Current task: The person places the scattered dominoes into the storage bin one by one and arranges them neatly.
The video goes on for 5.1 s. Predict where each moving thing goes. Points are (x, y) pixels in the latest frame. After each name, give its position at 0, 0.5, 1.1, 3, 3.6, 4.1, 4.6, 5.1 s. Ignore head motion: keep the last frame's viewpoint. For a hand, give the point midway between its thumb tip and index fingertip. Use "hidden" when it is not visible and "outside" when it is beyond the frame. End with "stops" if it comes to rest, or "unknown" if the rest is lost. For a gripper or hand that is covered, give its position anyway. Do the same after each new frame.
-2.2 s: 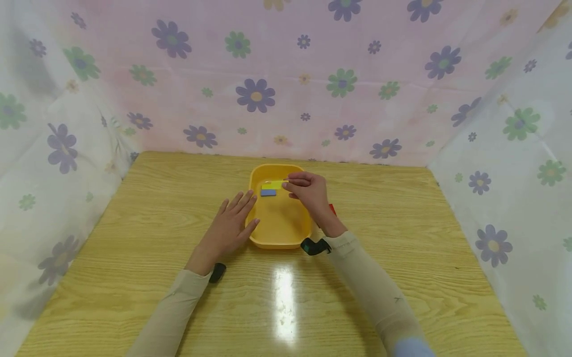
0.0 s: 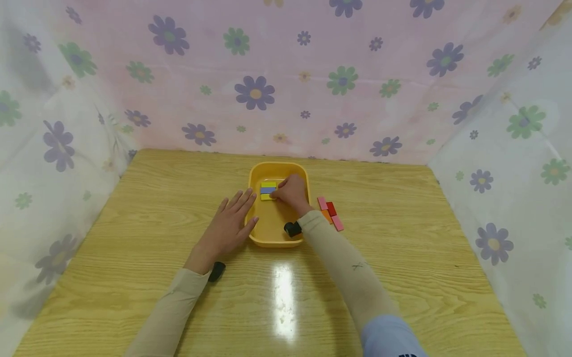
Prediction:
right hand: (268, 192) (267, 192) (267, 191) (327, 193) (333, 224) stops

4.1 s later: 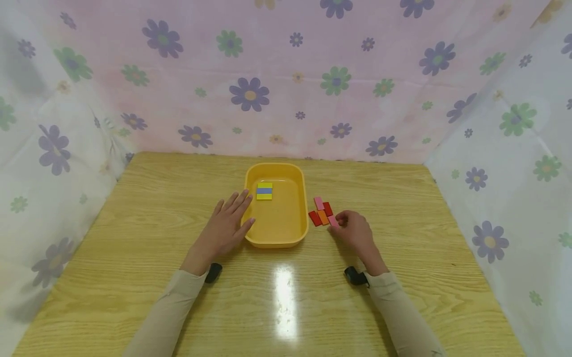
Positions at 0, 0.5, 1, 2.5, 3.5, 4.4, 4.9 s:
pink domino: (333, 222) (333, 222) (333, 223) (317, 225) (300, 218) (279, 190) (271, 181)
right hand: (327, 225) (327, 225) (329, 225) (317, 223) (302, 216) (281, 187) (273, 177)

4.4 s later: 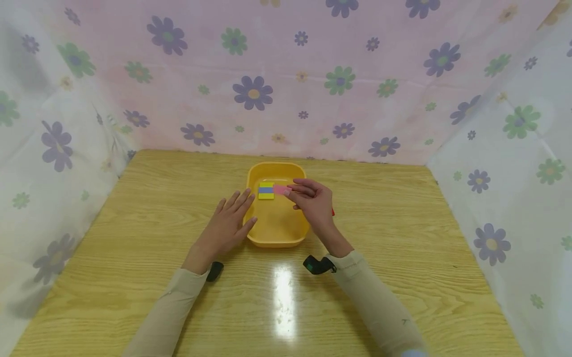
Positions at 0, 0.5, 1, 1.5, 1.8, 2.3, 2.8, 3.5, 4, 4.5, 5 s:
pink domino: (282, 189) (274, 180) (269, 195) (269, 204) stops
right hand: (284, 186) (276, 176) (268, 187) (268, 199) (267, 201) (267, 198) (266, 197) (308, 174) (326, 198) (325, 209) (327, 210)

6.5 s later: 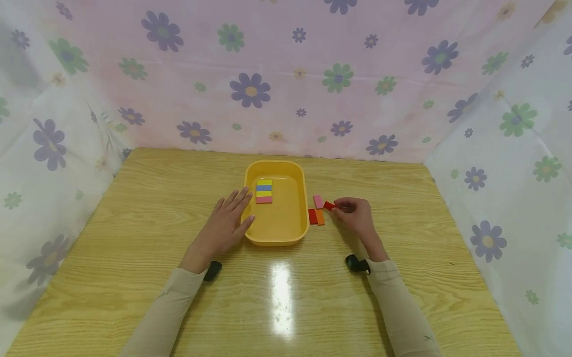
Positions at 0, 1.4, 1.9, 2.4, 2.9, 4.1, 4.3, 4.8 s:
red domino: (330, 206) (304, 206) (286, 195) (270, 181) (265, 175) (264, 206) stops
right hand: (327, 207) (307, 202) (289, 193) (272, 179) (264, 173) (265, 204) stops

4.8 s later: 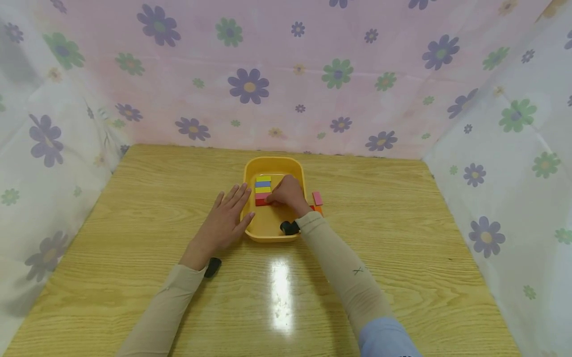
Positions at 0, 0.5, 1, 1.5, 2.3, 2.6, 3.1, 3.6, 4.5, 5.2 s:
right hand: (263, 200) (262, 200) (266, 187) (290, 171) (316, 200) (314, 200) (313, 198) (311, 199) (312, 196) (316, 194)

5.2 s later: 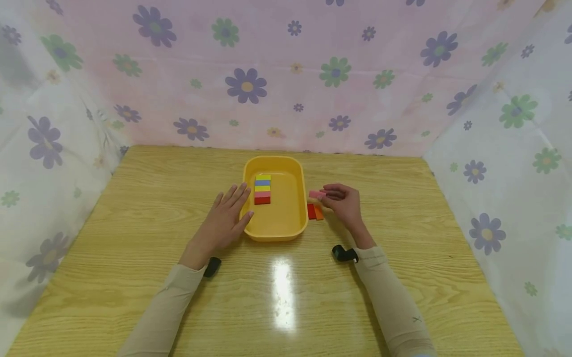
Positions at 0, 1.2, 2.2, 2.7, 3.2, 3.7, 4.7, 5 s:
pink domino: (316, 194) (304, 195) (267, 183) (264, 193) (263, 208) stops
right hand: (315, 193) (303, 193) (267, 178) (261, 185) (266, 203) stops

